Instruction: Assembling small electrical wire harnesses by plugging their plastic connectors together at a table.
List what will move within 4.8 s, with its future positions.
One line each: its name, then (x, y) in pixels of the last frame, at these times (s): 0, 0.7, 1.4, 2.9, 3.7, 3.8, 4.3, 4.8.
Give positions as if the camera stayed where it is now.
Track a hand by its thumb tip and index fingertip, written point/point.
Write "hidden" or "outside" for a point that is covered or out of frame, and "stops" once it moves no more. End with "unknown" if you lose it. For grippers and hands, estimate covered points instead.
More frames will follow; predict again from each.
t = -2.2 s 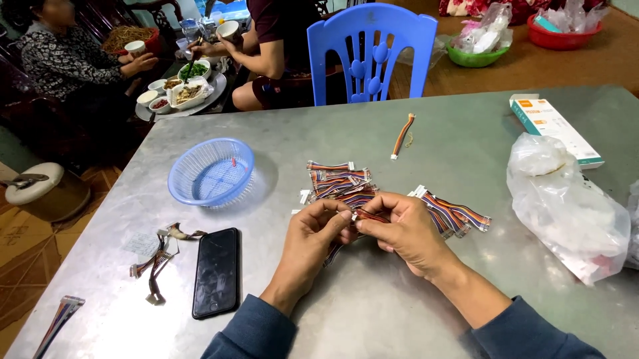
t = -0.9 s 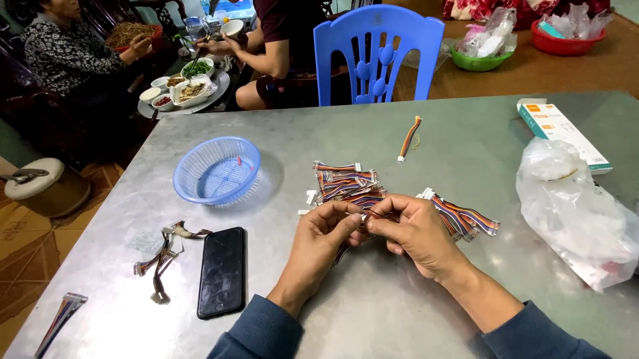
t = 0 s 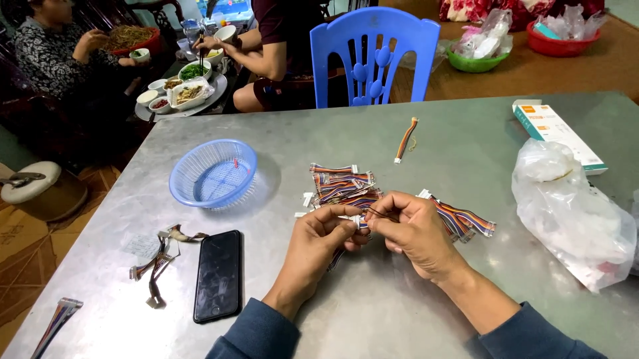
left hand: (355, 226)/(360, 211) (357, 219)/(359, 213) (356, 225)/(360, 210) (355, 225)/(360, 212) (356, 225)/(362, 213) (357, 225)/(363, 213) (355, 223)/(356, 206) (325, 225)/(334, 221)
right hand: (364, 224)/(369, 221) (358, 229)/(365, 226) (368, 226)/(370, 222) (363, 219)/(366, 216) (368, 224)/(369, 223) (368, 222)/(370, 222) (372, 216)/(370, 211) (385, 222)/(384, 216)

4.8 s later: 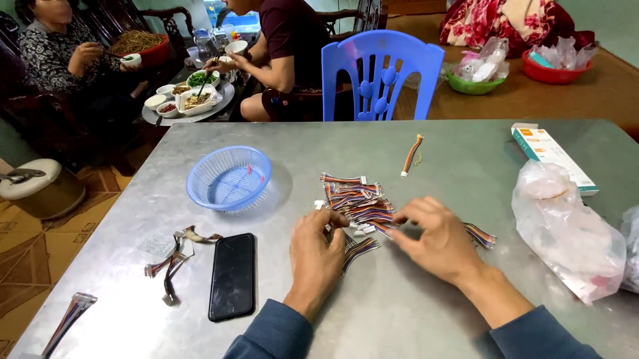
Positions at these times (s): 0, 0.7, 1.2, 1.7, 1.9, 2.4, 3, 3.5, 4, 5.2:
multicolored wire harness: (358, 249) (367, 247) (386, 225) (377, 219) (373, 219) (401, 214) (401, 210) (402, 211) (397, 221) (390, 227)
left hand: (338, 232)/(346, 228) (352, 246)/(349, 250) (377, 236)/(375, 243) (369, 232)/(371, 239) (368, 231)/(369, 236) (353, 239)/(363, 230) (365, 245)/(356, 241) (364, 229)/(363, 230) (367, 226)/(368, 219) (363, 232)/(367, 217)
right hand: (394, 231)/(393, 225) (395, 224)/(395, 223) (377, 225)/(386, 235) (376, 230)/(383, 240) (375, 227)/(391, 242) (394, 207)/(393, 211) (391, 218)/(398, 224) (388, 221)/(392, 220) (384, 229)/(381, 229) (374, 235)/(374, 232)

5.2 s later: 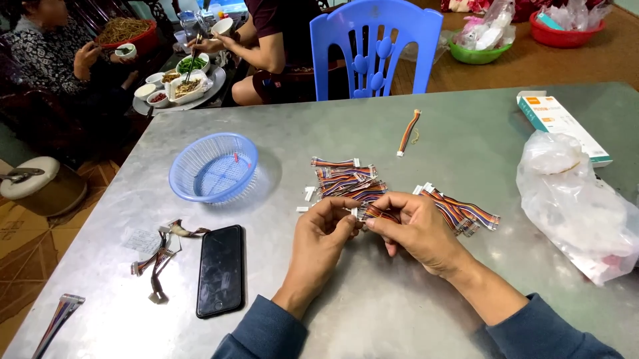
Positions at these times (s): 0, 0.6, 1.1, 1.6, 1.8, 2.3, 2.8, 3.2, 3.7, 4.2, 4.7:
small white plastic connector: (354, 212) (366, 220) (360, 213) (359, 214) (359, 214) (366, 219) (360, 214) stops
left hand: (353, 219)/(357, 202) (362, 216)/(363, 209) (361, 221)/(362, 202) (361, 223)/(362, 205) (362, 221)/(363, 205) (365, 217)/(367, 217) (359, 218)/(364, 205) (357, 218)/(361, 206) (361, 212)/(362, 212) (361, 219)/(364, 206) (359, 218)/(363, 204)
right hand: (364, 221)/(364, 218) (365, 218)/(371, 212) (370, 221)/(375, 218) (365, 223)/(368, 220) (363, 223)/(365, 217) (372, 217)/(375, 217) (370, 218)/(378, 221) (368, 219)/(371, 221) (371, 219)/(375, 221) stops

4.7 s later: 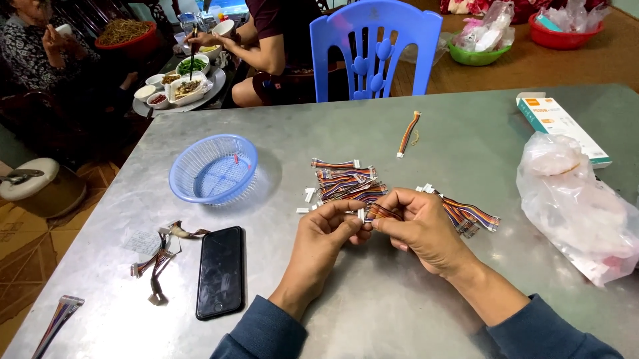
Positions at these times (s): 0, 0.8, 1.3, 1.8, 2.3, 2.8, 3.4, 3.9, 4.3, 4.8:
right hand: (372, 222)/(380, 222) (365, 219)/(370, 214) (371, 220)/(377, 215) (370, 226)/(380, 222) (368, 224)/(374, 221) (369, 218)/(373, 214) (369, 224)/(379, 221) (362, 226)/(370, 224) (371, 220)/(377, 217) (369, 222)/(376, 220)

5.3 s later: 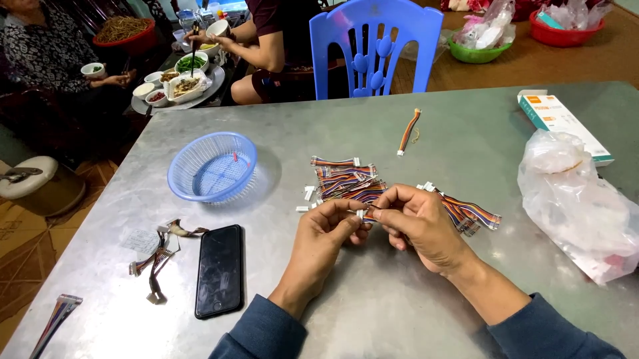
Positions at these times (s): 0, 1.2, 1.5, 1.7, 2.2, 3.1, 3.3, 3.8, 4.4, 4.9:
multicolored wire harness: (374, 213) (374, 214) (372, 213) (372, 214) (372, 219) (372, 217) (393, 208) hidden hidden hidden
multicolored wire harness: hidden hidden hidden hidden hidden hidden hidden (334, 224) (341, 220) (365, 203)
small white plastic connector: (360, 213) (361, 213) (360, 213) (361, 215) (362, 216) (368, 217) (384, 205) hidden hidden hidden
left hand: (360, 218)/(364, 206) (360, 217)/(364, 205) (364, 218)/(367, 206) (364, 218)/(365, 210) (360, 217)/(366, 206) (362, 219)/(372, 206) (358, 221)/(363, 198) (326, 227)/(332, 203) (334, 220)/(331, 197) (367, 219)/(362, 209)
right hand: (372, 216)/(375, 212) (372, 219)/(377, 217) (367, 219)/(372, 217) (369, 215)/(373, 211) (374, 217)/(379, 215) (377, 223)/(377, 218) (392, 210)/(391, 206) (398, 198)/(390, 191) (388, 202)/(381, 198) (368, 209)/(371, 201)

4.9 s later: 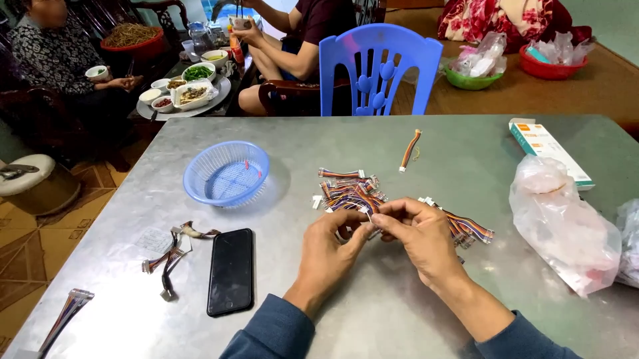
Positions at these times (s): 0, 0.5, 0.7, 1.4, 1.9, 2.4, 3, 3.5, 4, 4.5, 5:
multicolored wire harness: (370, 213) (370, 212) (368, 212) (374, 211) (400, 208) (399, 210) (388, 211) (388, 215) stops
left hand: (373, 227)/(368, 218) (371, 230)/(368, 223) (370, 233)/(368, 228) (362, 222)/(365, 223) (373, 242)/(376, 235) (372, 242)/(368, 240) (362, 220)/(357, 210) (357, 217)/(363, 202) (359, 220)/(362, 206) (357, 222)/(362, 210) (364, 219)/(366, 214)
right hand: (373, 219)/(376, 211) (369, 224)/(373, 222) (371, 222)/(374, 222) (374, 214)/(380, 221) (388, 200)/(390, 199) (381, 212)/(384, 212) (374, 219)/(378, 217) (374, 223)/(372, 219) (366, 230)/(369, 221) (367, 229)/(370, 223) (371, 221)/(375, 218)

